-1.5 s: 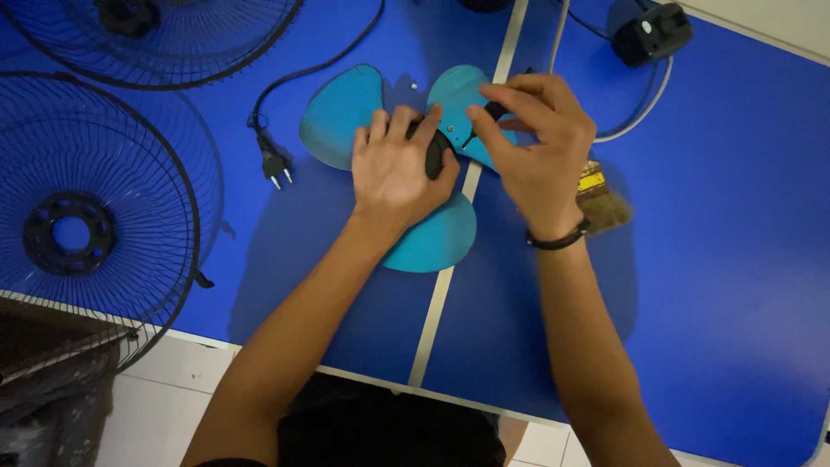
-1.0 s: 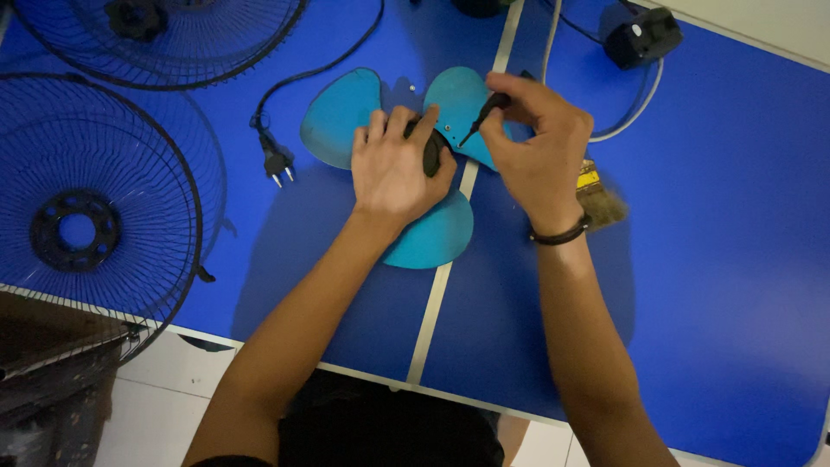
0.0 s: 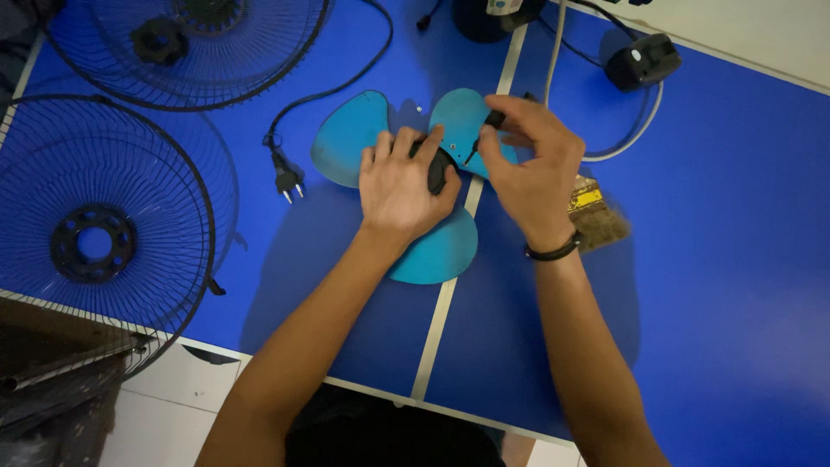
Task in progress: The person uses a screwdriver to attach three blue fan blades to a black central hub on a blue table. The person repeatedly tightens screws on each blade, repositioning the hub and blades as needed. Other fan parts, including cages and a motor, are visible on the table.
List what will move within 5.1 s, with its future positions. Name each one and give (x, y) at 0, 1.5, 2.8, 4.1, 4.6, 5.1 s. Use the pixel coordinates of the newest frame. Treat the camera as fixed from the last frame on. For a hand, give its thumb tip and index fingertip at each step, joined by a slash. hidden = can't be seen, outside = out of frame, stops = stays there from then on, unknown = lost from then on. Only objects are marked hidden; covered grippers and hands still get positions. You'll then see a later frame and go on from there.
small black screwdriver: (488, 130) (492, 135) (508, 125) (480, 132) stops
right hand: (485, 127)/(490, 96) (486, 123)/(496, 108) (515, 111)/(536, 77) (478, 123)/(496, 99) (488, 123)/(499, 91) (468, 129)/(479, 99)

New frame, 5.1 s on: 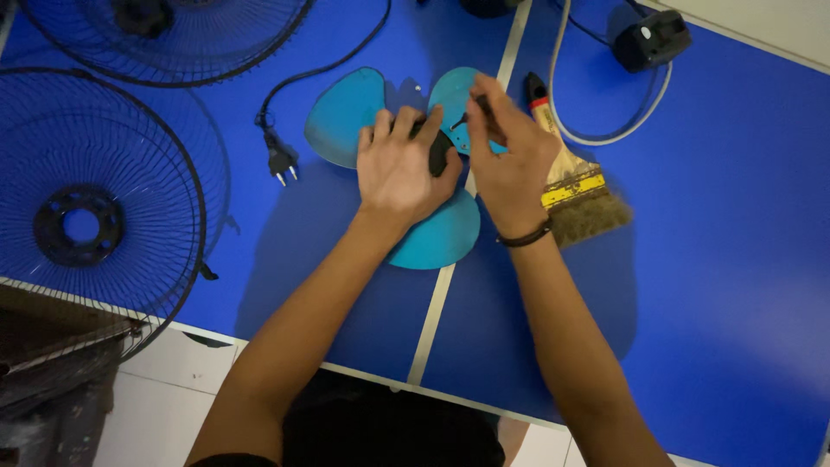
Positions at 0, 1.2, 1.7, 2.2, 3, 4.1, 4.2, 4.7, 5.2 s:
small black screwdriver: (477, 108) (500, 131) (463, 127) (457, 126) (456, 131) (458, 129) stops
right hand: (469, 107)/(481, 75) (483, 120)/(490, 121) (476, 124)/(492, 122) (471, 124)/(489, 126) (483, 129)/(492, 128) (464, 128)/(485, 125) (463, 131)/(483, 126) (475, 135)/(499, 129) (468, 126)/(497, 121)

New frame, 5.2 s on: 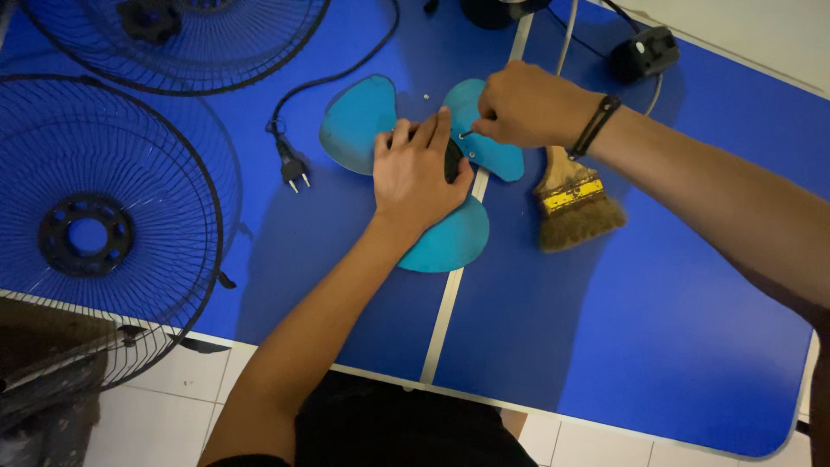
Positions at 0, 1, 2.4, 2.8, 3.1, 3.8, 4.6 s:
small black screwdriver: (471, 131) (478, 130) (488, 130) (496, 126) stops
right hand: (477, 128)/(504, 124) (481, 136)/(493, 134) (483, 134)/(491, 124) (494, 97)/(507, 98) (495, 103)/(511, 106) (501, 116)/(508, 101) (494, 118)/(514, 101)

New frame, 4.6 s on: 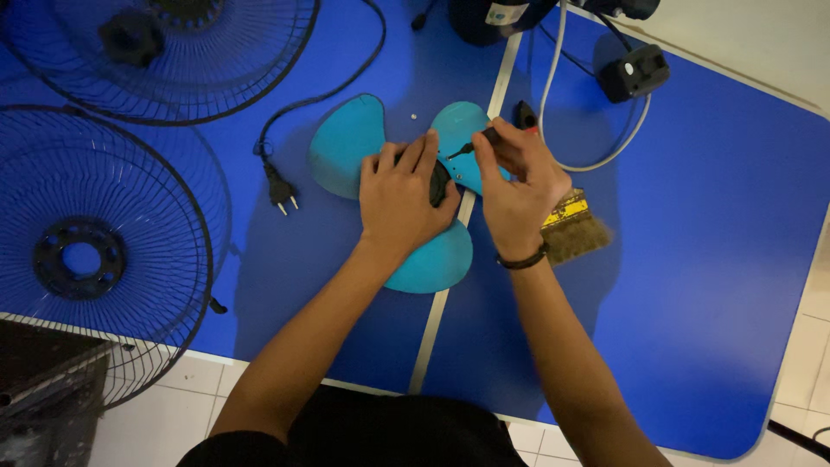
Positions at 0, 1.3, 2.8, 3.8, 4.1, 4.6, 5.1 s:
right hand: (478, 138)/(497, 122) (494, 135)/(507, 110) (490, 140)/(525, 116) (490, 145)/(502, 120) (490, 142)/(516, 112) (482, 136)/(506, 109) (481, 133)/(506, 107)

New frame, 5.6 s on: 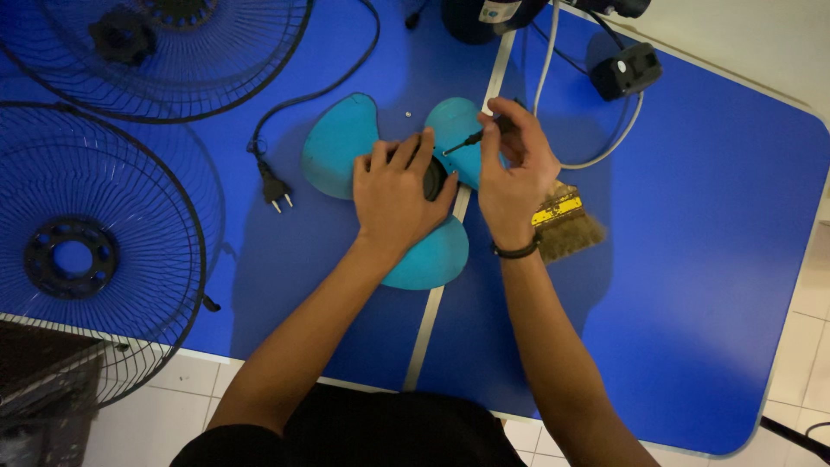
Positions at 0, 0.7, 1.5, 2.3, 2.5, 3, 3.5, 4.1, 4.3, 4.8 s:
small black screwdriver: (477, 136) (482, 135) (478, 141) (483, 139) (518, 138) (473, 159) (462, 152) (469, 132) (462, 107) (443, 85)
right hand: (489, 125)/(496, 102) (496, 131)/(537, 110) (483, 131)/(500, 107) (494, 127)/(514, 98) (543, 117)/(551, 84) (443, 156)/(450, 142) (448, 152)/(449, 142) (451, 124)/(461, 123) (440, 100)/(450, 100) (424, 97)/(425, 88)

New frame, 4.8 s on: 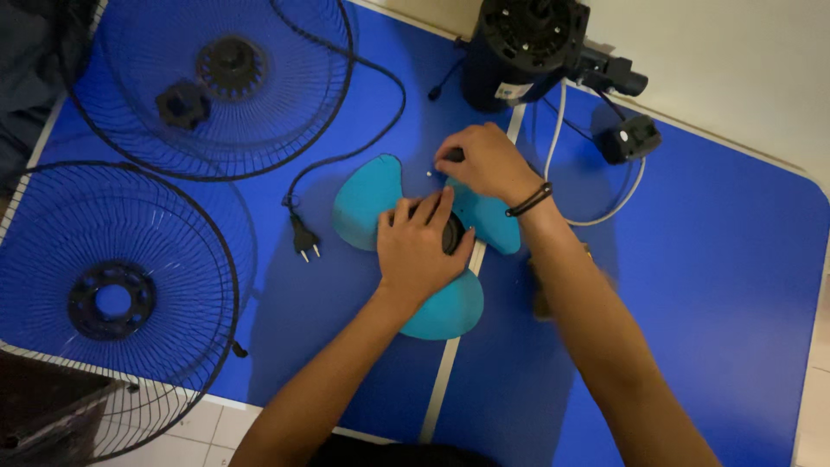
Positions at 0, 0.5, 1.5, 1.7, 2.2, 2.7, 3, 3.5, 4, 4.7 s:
small black screwdriver: (455, 156) (456, 155) (487, 244) (489, 243) (537, 243) (552, 246) (549, 244) (535, 246) (511, 183) (466, 170)
blue fan blade with white underside: (485, 214) (485, 214) (492, 208) (497, 204) (519, 208) (508, 248) (500, 250) (484, 240) (391, 166) (400, 138)
small silver screw: hidden (437, 172) hidden hidden hidden (451, 187) (451, 187) (451, 187) (451, 187) hidden
small silver screw: hidden hidden hidden hidden hidden (524, 235) (520, 227) (512, 215) (479, 196) (437, 171)
left hand: (469, 230)/(449, 190) (470, 235)/(449, 193) (466, 236)/(460, 193) (470, 236)/(449, 179) (477, 236)/(455, 183) (492, 237)/(472, 181) (484, 236)/(481, 216) (461, 225)/(461, 202) (367, 176)/(358, 158) (393, 150)/(383, 129)
right hand: (439, 166)/(439, 158) (440, 166)/(443, 162) (474, 253)/(478, 233) (483, 244)/(483, 232) (518, 227)/(527, 216) (528, 243)/(524, 238) (519, 235)/(515, 231) (532, 217)/(515, 215) (483, 181)/(484, 171) (448, 173)/(445, 162)

